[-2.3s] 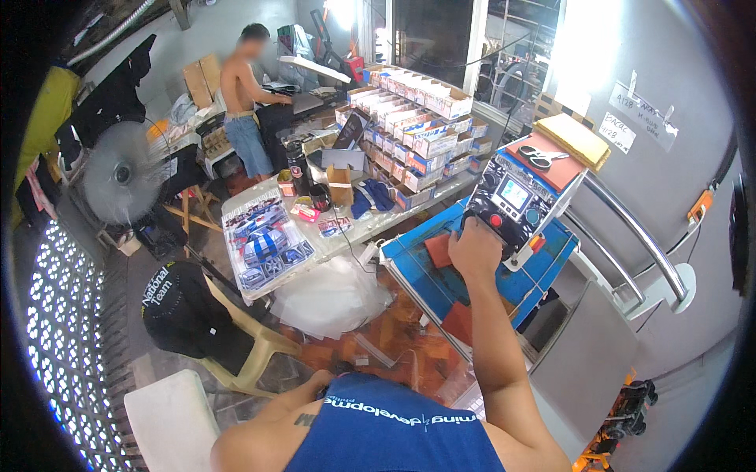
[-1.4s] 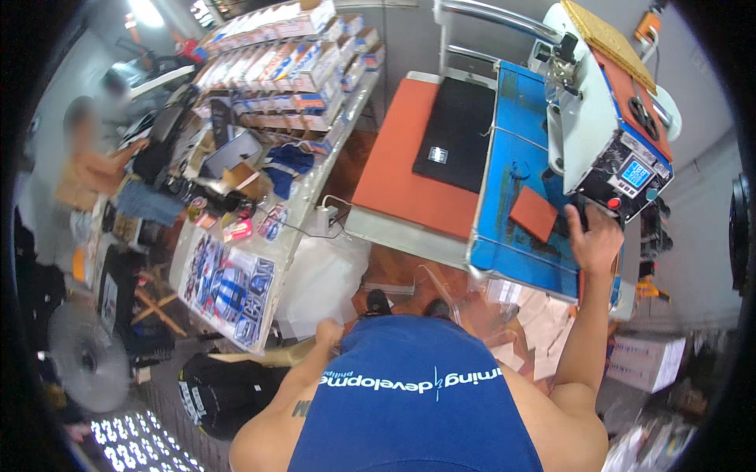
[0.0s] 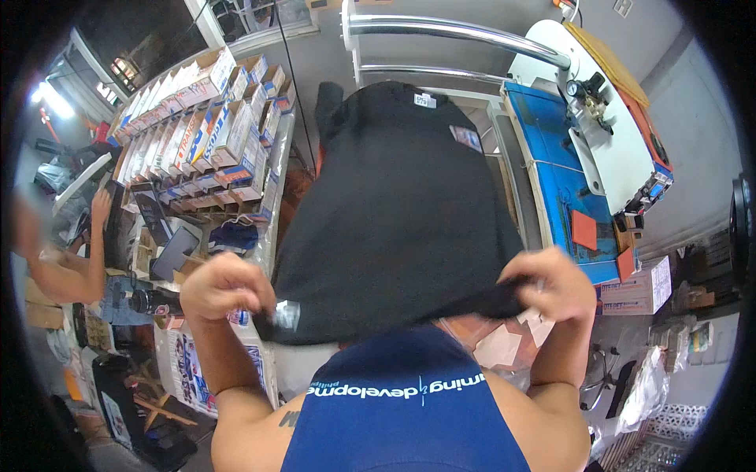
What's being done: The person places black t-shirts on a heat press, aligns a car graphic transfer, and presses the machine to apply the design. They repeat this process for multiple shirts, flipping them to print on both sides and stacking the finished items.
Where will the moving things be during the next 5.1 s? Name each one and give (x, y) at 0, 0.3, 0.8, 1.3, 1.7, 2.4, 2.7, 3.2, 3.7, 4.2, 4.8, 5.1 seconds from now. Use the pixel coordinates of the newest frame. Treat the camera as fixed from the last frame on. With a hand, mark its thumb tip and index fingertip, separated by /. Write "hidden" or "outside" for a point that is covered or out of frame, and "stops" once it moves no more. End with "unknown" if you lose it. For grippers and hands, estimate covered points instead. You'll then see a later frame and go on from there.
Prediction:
black t-shirt: (396, 212) (394, 209) (397, 255) (421, 360) (404, 347) (362, 328) (358, 312) (377, 196) (393, 199) (390, 198) (394, 202) (395, 202)
left hand: (258, 261)/(267, 265) (306, 179)/(310, 198) (418, 202)/(418, 201) (431, 305)/(456, 285) (332, 343)/(327, 317) (247, 334)/(235, 326) (253, 307)/(252, 300) (199, 144)/(198, 139) (300, 104)/(299, 108) (345, 141)/(348, 124) (297, 214)/(308, 227) (286, 277)/(294, 276)
right hand: (524, 275)/(516, 266) (572, 174)/(588, 156) (485, 134)/(474, 147) (515, 411)/(501, 388) (586, 320)/(578, 302) (573, 299)/(570, 287) (536, 301)/(535, 293) (580, 136)/(574, 127) (471, 102)/(470, 102) (437, 121)/(442, 111) (480, 202)/(485, 201) (508, 272)/(502, 270)

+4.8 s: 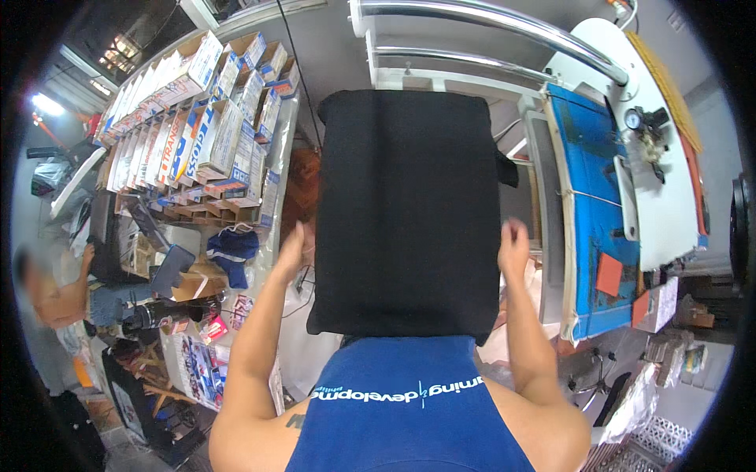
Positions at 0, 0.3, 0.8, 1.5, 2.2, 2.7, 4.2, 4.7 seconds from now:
black t-shirt: (408, 212) (409, 214) (412, 214) (409, 217) (406, 222) (411, 227) (408, 206) (404, 203)
left hand: (301, 224)/(312, 236) (290, 295)/(298, 291) (296, 257)/(294, 250) (294, 149)/(296, 147) (298, 284)/(305, 282) (291, 284)/(300, 279) (304, 147)/(317, 174) (297, 138)/(310, 141)
right hand: (503, 222)/(508, 219) (522, 300)/(516, 295) (507, 292)/(507, 297) (507, 258)/(497, 260) (527, 288)/(518, 285) (517, 292)/(510, 288) (504, 163)/(486, 184) (523, 152)/(514, 149)

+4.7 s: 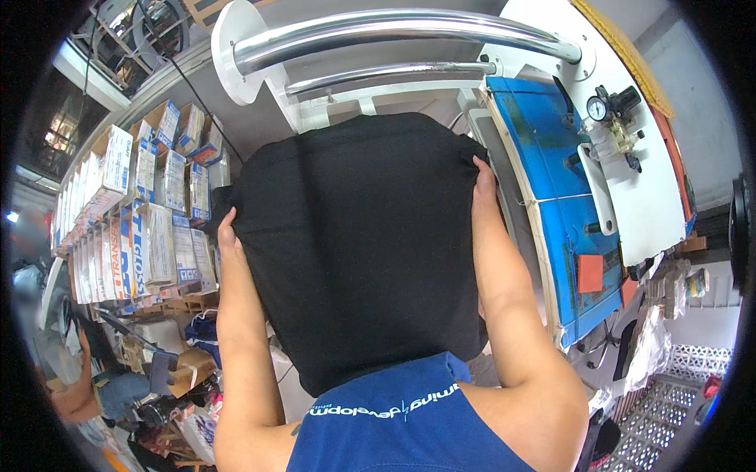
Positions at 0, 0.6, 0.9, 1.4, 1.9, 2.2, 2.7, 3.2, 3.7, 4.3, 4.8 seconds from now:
black t-shirt: (360, 242) (367, 246) (367, 241) (368, 252) (368, 266) (367, 260) (364, 245) stops
car graphic transfer sheet: (195, 427) (195, 427) (195, 427) (195, 427) (195, 427) (195, 427) outside outside (223, 465) (392, 362) (378, 291)
left hand: (234, 206)/(249, 203) (242, 204)/(253, 200) (249, 207)/(260, 211) (295, 331)/(305, 330) (276, 359)/(282, 351) (283, 355)/(287, 349) (272, 412)/(261, 419) (276, 415)/(267, 420) (239, 471)/outside (412, 372)/(397, 352) (328, 238)/(326, 232)
right hand: (473, 154)/(463, 152) (482, 156)/(472, 159) (471, 162)/(464, 167) (482, 286)/(470, 289) (502, 297)/(494, 293) (509, 287)/(501, 283) (440, 264)/(450, 242) (414, 274)/(422, 249) (411, 283)/(417, 259) (412, 298)/(408, 285) (427, 271)/(427, 262)

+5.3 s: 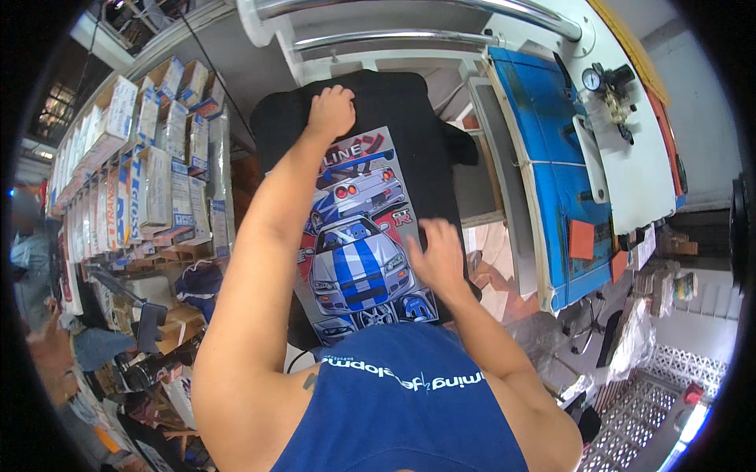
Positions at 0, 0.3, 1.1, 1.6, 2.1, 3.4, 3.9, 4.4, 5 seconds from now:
car graphic transfer sheet: (360, 236) (360, 236) (360, 236) (360, 236) (356, 243) (359, 198) stops
left hand: (351, 105)/(351, 97) (352, 106)/(350, 98) (350, 105)/(349, 97) (349, 105)/(348, 96) (290, 207)/(287, 195) (304, 187)/(284, 162) (275, 121)/(279, 111) (288, 240)/(288, 232) (317, 282)/(309, 263)
right hand: (414, 234)/(423, 221) (435, 145)/(459, 131) (440, 144)/(440, 128) (456, 198)/(468, 189) (443, 218)/(445, 207) (453, 271)/(454, 266) (415, 266)/(423, 239) (417, 262)/(424, 235) (417, 257)/(424, 232)

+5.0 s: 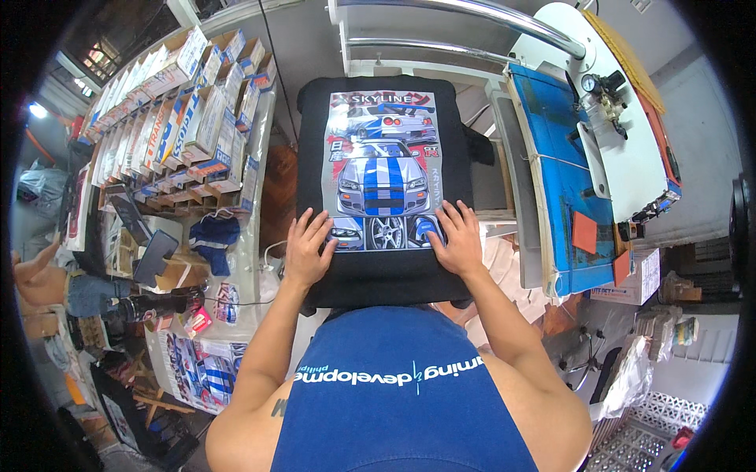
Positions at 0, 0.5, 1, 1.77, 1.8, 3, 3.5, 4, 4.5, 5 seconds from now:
left hand: (334, 242)/(330, 222) (333, 241)/(330, 221) (333, 241)/(330, 222) (332, 243)/(330, 224) (333, 243)/(330, 224) (256, 135)/(261, 130) (247, 136)/(254, 130) (291, 189)/(303, 195) (265, 231)/(266, 230) (262, 238)/(262, 232)

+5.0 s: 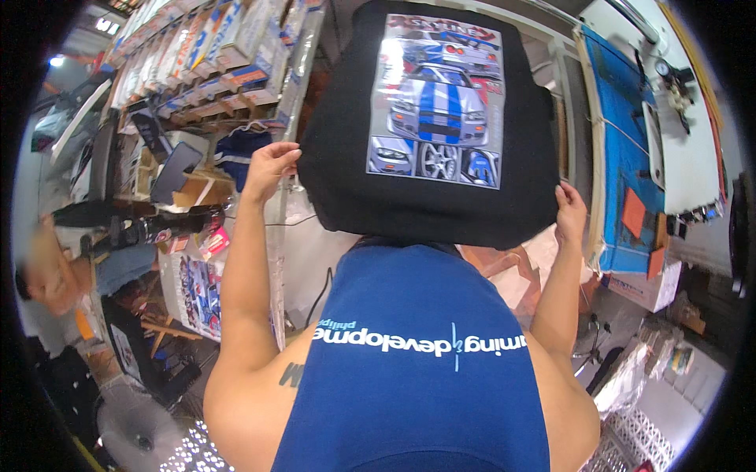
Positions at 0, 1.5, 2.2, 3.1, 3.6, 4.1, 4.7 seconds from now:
heat press head with blue platen: (650, 142) (615, 125) (466, 78) (447, 102) (441, 92) (443, 78) (472, 78)
black t-shirt: (435, 124) (420, 195) stops
small pink packet: (214, 243) (214, 243) (214, 243) (214, 243) (214, 243) (214, 243) (229, 248)
left hand: (297, 153)/(298, 148) (372, 185)/(374, 167) (320, 224)/(316, 213) (387, 308)/(397, 302) (379, 314)/(377, 314) (230, 256)/(228, 251) (232, 251)/(226, 251)
right hand: (556, 188)/(558, 182) (632, 192)/(642, 196) (463, 153)/(549, 96) (479, 169)/(490, 135) (438, 152)/(456, 116) (469, 127)/(488, 123) (500, 124)/(515, 118)

